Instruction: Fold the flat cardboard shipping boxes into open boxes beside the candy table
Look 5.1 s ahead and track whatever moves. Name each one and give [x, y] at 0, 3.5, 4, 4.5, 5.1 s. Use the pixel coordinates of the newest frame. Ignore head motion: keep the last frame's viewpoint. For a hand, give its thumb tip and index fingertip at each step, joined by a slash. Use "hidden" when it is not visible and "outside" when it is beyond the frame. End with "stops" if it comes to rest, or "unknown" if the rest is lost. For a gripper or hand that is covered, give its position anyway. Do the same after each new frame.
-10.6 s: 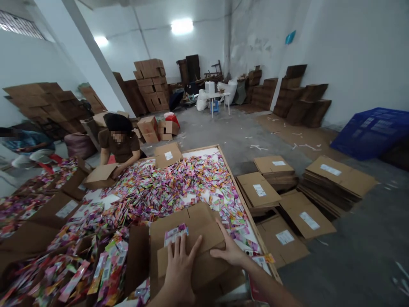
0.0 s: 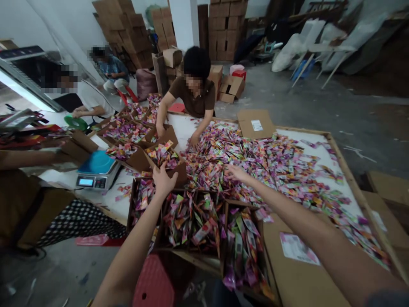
brown cardboard box with white label: [304, 260] hidden [400, 279] [403, 295] [405, 299]

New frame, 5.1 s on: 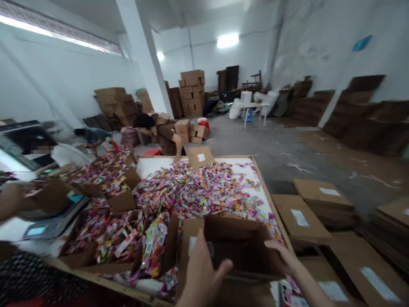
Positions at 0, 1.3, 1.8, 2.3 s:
brown cardboard box with white label: [238, 252] [224, 248] [227, 247] [230, 252]
left hand: [227, 262]/[201, 233] [222, 245]/[213, 226] [226, 246]/[220, 225] [226, 254]/[226, 228]

